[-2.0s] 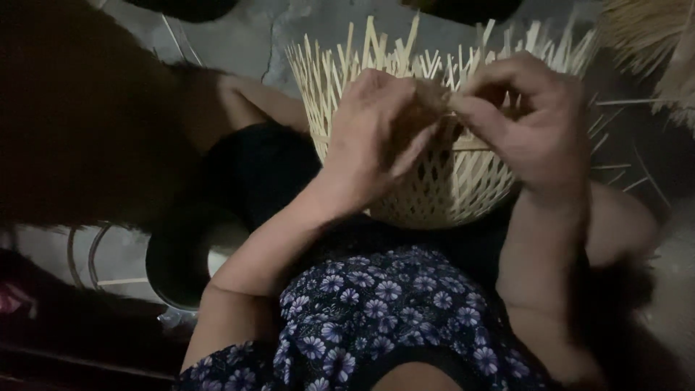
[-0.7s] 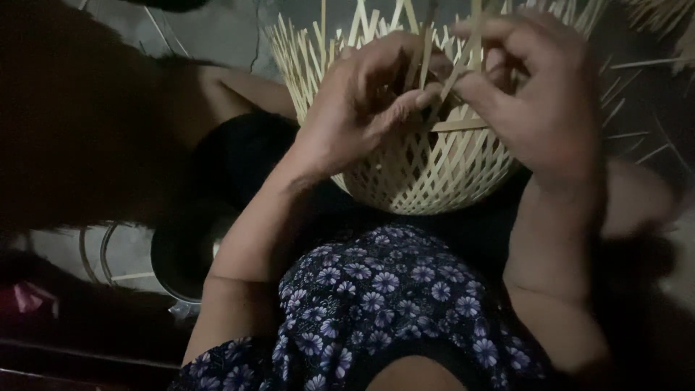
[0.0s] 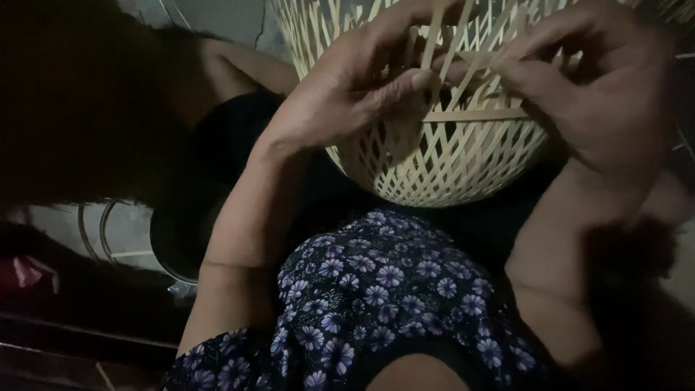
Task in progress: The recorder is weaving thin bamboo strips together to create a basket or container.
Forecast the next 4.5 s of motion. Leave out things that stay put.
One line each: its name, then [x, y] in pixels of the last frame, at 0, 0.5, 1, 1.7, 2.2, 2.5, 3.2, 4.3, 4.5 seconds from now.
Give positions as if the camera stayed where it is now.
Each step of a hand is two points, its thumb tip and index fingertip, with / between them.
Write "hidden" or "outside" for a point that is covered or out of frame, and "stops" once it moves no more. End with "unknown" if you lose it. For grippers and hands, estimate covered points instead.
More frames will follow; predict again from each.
woven bamboo basket: [437, 102] [432, 103] [445, 104] [449, 104] [446, 99] [425, 103] [456, 96] [437, 102] [434, 104]
left hand: [427, 81]/[443, 10] [447, 59]/[465, 10] [481, 73]/outside [478, 103]/[489, 37] [357, 56]/[312, 2] [272, 90]/[280, 71] [317, 54]/[308, 22] [412, 90]/[404, 58] [411, 96]/[403, 79]
right hand: [516, 73]/[524, 69] [500, 78]/[521, 69] [510, 107]/[525, 90] [533, 94]/[544, 85] [641, 39]/[655, 9] [616, 73]/[617, 49] [636, 61]/[656, 39] [461, 77]/[480, 64] [446, 81]/[472, 30]

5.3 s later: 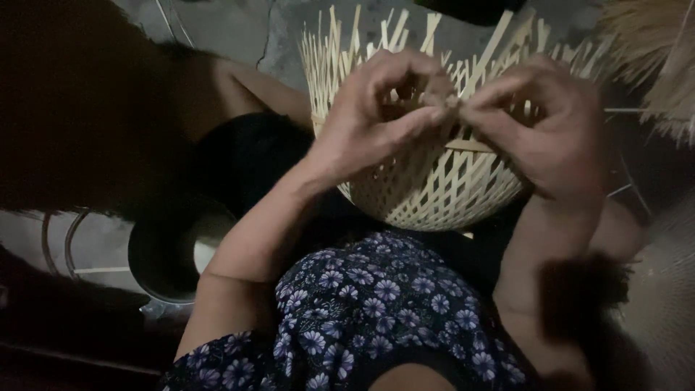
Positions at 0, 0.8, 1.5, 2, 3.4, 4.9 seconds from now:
woven bamboo basket: [438, 133] [453, 136] [450, 133] [422, 132] [439, 127] [438, 133]
left hand: [436, 116]/[438, 72] [472, 118]/[469, 73] [487, 131]/[489, 90] [292, 92]/[294, 80] [421, 149]/[400, 150] [423, 144]/[413, 140]
right hand: [460, 113]/[470, 104] [506, 128]/[520, 119] [508, 101]/[516, 82] [584, 101]/[580, 98] [571, 138]/[553, 136] [455, 124]/[467, 121]

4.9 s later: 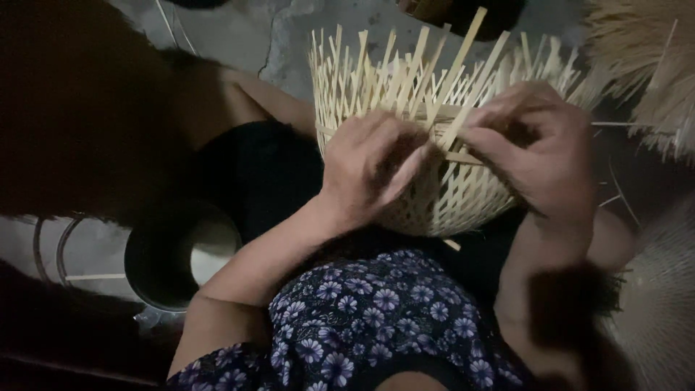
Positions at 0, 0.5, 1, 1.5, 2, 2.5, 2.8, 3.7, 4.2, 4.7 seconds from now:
woven bamboo basket: [443, 139] [441, 144] [439, 142] [440, 141] [448, 141] [456, 145] [455, 144] [457, 146] stops
left hand: [428, 150]/[418, 146] [456, 129]/[466, 31] [448, 123]/[453, 47] [445, 135]/[440, 108] [456, 147]/[460, 124] [456, 134]/[475, 110] [474, 139]/[479, 106] [481, 149]/[496, 133] [470, 145]/[484, 138] [452, 142]/[461, 147]
right hand: [461, 131]/[472, 128] [471, 143]/[481, 138] [470, 139]/[482, 129] [469, 129]/[473, 120] [480, 121]/[488, 124] [497, 129]/[505, 118] [499, 124]/[513, 96] [503, 134]/[521, 111] [500, 146]/[512, 130] [475, 141]/[491, 111]

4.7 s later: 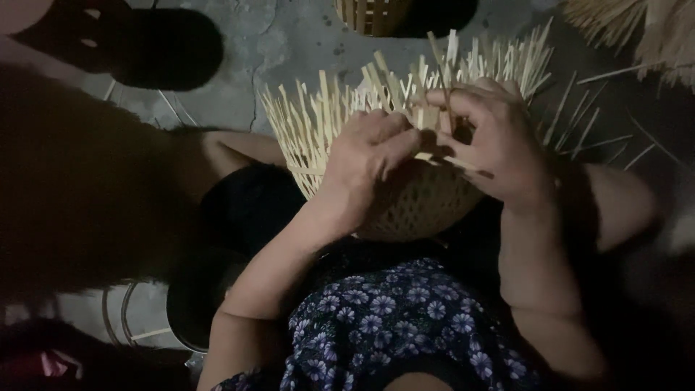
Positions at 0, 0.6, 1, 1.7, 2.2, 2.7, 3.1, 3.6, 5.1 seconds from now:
woven bamboo basket: [408, 150] [407, 151] [402, 149] [407, 148] [408, 145] [395, 145] [413, 148] [404, 150] [393, 155]
left hand: [398, 147]/[409, 149] [404, 152]/[416, 147] [405, 154]/[414, 130] [417, 135]/[421, 87] [403, 129]/[424, 112] [268, 141]/[263, 121] [285, 138]/[316, 130] [347, 124]/[338, 99] [391, 145]/[381, 117]
right hand: [422, 140]/[426, 109] [422, 126]/[426, 105] [439, 124]/[439, 114] [455, 142]/[460, 130] [452, 102]/[454, 70] [543, 98]/[532, 92] [547, 121]/[529, 108] [452, 114]/[459, 94] [419, 137]/[421, 132]

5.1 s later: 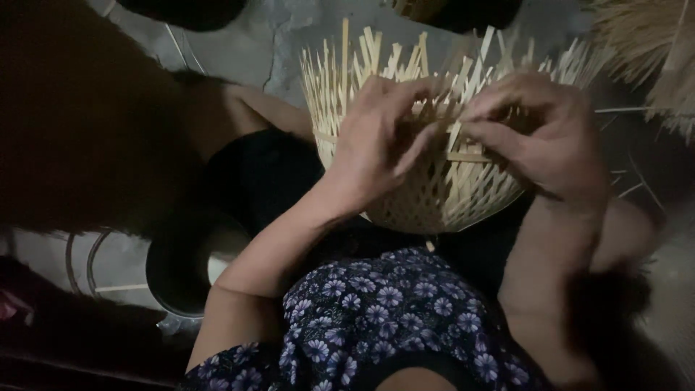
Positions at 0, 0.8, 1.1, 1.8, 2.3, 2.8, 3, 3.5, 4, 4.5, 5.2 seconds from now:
woven bamboo basket: [437, 139] [440, 138] [436, 140] [445, 137] [441, 143] [444, 139] [441, 142] [437, 137] [416, 139] [427, 136] [433, 136]
left hand: [435, 128]/[434, 96] [447, 140]/[447, 117] [449, 124]/[457, 82] [472, 122]/[483, 77] [476, 135]/[484, 120] [477, 122]/[492, 106] [464, 118]/[480, 89] [423, 107]/[421, 35] [288, 112]/[320, 103] [291, 105]/[296, 94] [423, 127]/[424, 90]
right hand: [469, 124]/[472, 119] [467, 121]/[476, 107] [491, 140]/[505, 133] [513, 137]/[523, 122] [498, 117]/[509, 107] [505, 114]/[511, 103] [529, 134]/[548, 123] [589, 105]/[599, 95] [577, 129]/[575, 107] [585, 116]/[584, 95] [443, 124]/[460, 110]

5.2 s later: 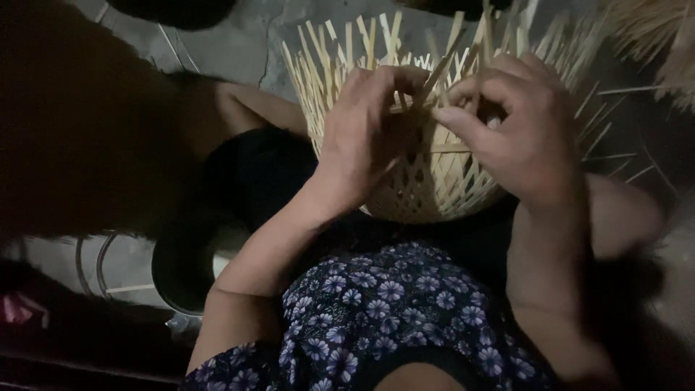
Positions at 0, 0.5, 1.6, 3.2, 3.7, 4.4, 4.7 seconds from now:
woven bamboo basket: [430, 128] [425, 131] [431, 132] [433, 132] [414, 127] [436, 133] [436, 136]
left hand: [419, 120]/[417, 81] [426, 127]/[445, 77] [454, 116]/[455, 62] [367, 58]/[423, 28] [286, 114]/[318, 102] [417, 124]/[427, 103] [436, 138]/[444, 113]
right hand: [440, 115]/[457, 100] [472, 112]/[482, 102] [480, 116]/[491, 109] [599, 85]/[607, 68] [574, 114]/[567, 100] [518, 73]/[517, 64] [451, 90]/[470, 79]

